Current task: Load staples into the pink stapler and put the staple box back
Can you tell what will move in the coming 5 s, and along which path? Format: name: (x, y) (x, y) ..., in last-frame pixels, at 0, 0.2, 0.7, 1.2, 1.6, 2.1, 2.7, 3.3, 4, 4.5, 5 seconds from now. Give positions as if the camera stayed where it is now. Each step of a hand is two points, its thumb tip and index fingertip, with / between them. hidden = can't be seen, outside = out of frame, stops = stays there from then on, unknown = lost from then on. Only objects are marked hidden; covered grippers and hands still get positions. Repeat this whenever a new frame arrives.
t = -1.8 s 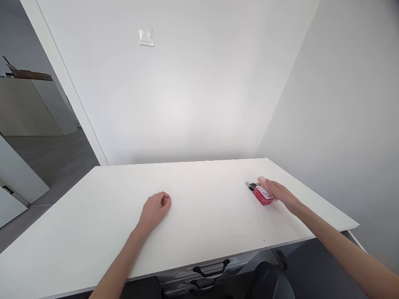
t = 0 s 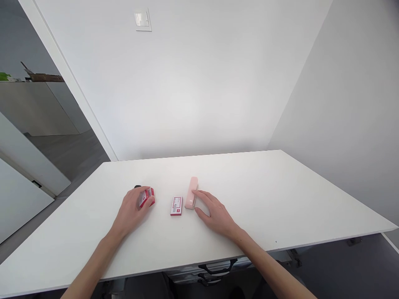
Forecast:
pink stapler: (191, 193) (192, 192) (190, 188) (190, 188) (190, 188) (196, 196) (199, 198) (200, 207) stops
red and white staple box: (145, 197) (132, 196) (124, 208) (103, 215) (108, 217) stops
red and white staple box: (150, 198) (126, 196) stops
small black and silver tool: (137, 188) (136, 188) (134, 189) (113, 192) stops
left hand: (152, 197)/(149, 190) (137, 193)/(133, 181) (177, 210)/(181, 205) (138, 203)/(144, 198) (178, 205)/(175, 190) (188, 205)/(187, 194) (188, 206)/(190, 200) (191, 212)/(192, 215) (193, 214)/(194, 215) (197, 214)/(198, 213) (198, 212)/(198, 214)
right hand: (200, 209)/(193, 192) (200, 209)/(193, 191) (199, 209)/(192, 196) (201, 208)/(196, 204) (201, 207)/(197, 203) (208, 194)/(207, 188) (203, 202)/(202, 194) (196, 214)/(198, 205) (196, 214)/(199, 207) (197, 213)/(201, 204) (197, 210)/(200, 205)

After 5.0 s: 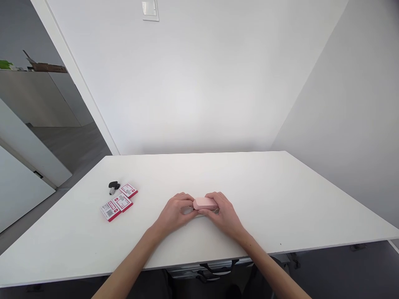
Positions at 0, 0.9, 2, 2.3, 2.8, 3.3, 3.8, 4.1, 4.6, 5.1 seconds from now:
strip of metal staples: hidden hidden hidden hidden hidden hidden hidden (201, 203) (183, 185) (181, 183)
left hand: (202, 210)/(201, 212) (201, 209)/(206, 207) (203, 209)/(202, 212) (204, 209)/(201, 214) (204, 209)/(206, 213) (205, 208)/(205, 212) (207, 205)/(206, 209) (197, 200)/(200, 204) (181, 184)/(180, 187) (180, 184)/(179, 186)
right hand: (201, 208)/(204, 202) (211, 197)/(209, 196) (208, 201)/(206, 198) (207, 203)/(206, 199) (205, 205)/(205, 201) (207, 204)/(205, 200) (209, 202)/(206, 198) (209, 202)/(207, 199) (206, 203)/(207, 197) (203, 206)/(204, 201)

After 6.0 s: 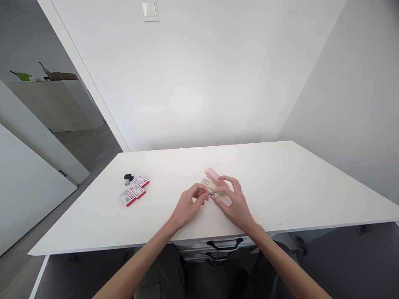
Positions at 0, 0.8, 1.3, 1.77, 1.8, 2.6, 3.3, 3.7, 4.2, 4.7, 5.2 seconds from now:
pink stapler: (214, 179) (198, 174) (159, 169) (154, 167) stops
red and white staple box: (128, 198) (128, 198) (128, 198) (127, 197) (126, 198) (183, 191) (208, 180) (209, 179) (210, 180) (211, 178) (213, 184)
strip of metal staples: (211, 194) (238, 182) (236, 184) (234, 186) (233, 186) (230, 186) (215, 169) (213, 171) stops
left hand: (208, 193)/(209, 196) (201, 179)/(205, 173) (163, 177)/(163, 164) (142, 196)/(122, 182) (141, 197)/(121, 183) (185, 199)/(180, 183) (208, 188)/(212, 174) (208, 188)/(214, 176) (207, 187)/(215, 174) (206, 184)/(212, 175) (213, 197)/(211, 174)
right hand: (214, 196)/(213, 195) (240, 183)/(239, 185) (238, 185)/(237, 187) (236, 187)/(235, 190) (236, 188)/(235, 190) (233, 188)/(232, 191) (217, 168)/(216, 173) (215, 171)/(215, 175) stops

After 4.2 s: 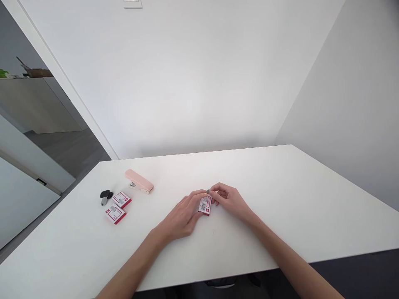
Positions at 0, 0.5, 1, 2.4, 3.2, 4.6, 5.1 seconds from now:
red and white staple box: (204, 204) (206, 200) (209, 209) (218, 220) (212, 206) (199, 197) (199, 197)
strip of metal staples: (208, 192) (210, 189) (209, 193) (215, 184) (213, 185) (212, 189) (205, 199)
left hand: (200, 213)/(210, 197) (200, 208)/(207, 195) (208, 225)/(206, 194) (216, 228)/(216, 213) (211, 213)/(203, 201) (192, 187)/(195, 203) (195, 190)/(196, 200)
right hand: (210, 192)/(211, 196) (212, 190)/(213, 194) (211, 193)/(212, 197) (218, 184)/(217, 190) (214, 186)/(214, 191) (216, 188)/(214, 195) (207, 201)/(208, 204)

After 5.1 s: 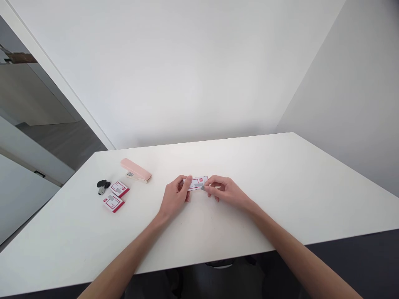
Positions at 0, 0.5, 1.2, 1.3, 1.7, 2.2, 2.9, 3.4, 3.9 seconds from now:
strip of metal staples: (204, 186) (208, 175) (210, 173) hidden hidden hidden hidden hidden hidden
left hand: (193, 176)/(194, 187) (190, 173)/(190, 187) (197, 179)/(198, 186) (197, 179)/(198, 186) (198, 180)/(198, 187) (201, 183)/(200, 190) (199, 181)/(199, 188) (200, 182)/(205, 185) (201, 183)/(205, 186)
right hand: (206, 187)/(206, 191) (211, 180)/(209, 184) (212, 177)/(213, 178) (214, 175)/(214, 171) (213, 175)/(213, 170) (213, 175)/(214, 173) (215, 174)/(208, 171) (213, 178)/(204, 170) (213, 176)/(204, 172)

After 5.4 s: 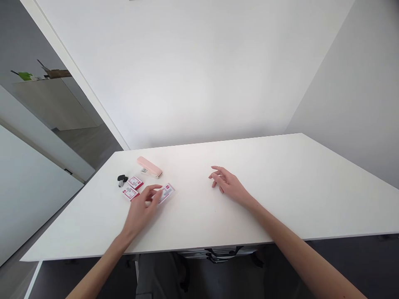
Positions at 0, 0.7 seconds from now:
red and white staple box: (165, 194) (124, 211)
left hand: (162, 191)/(162, 189) (130, 212)/(123, 204)

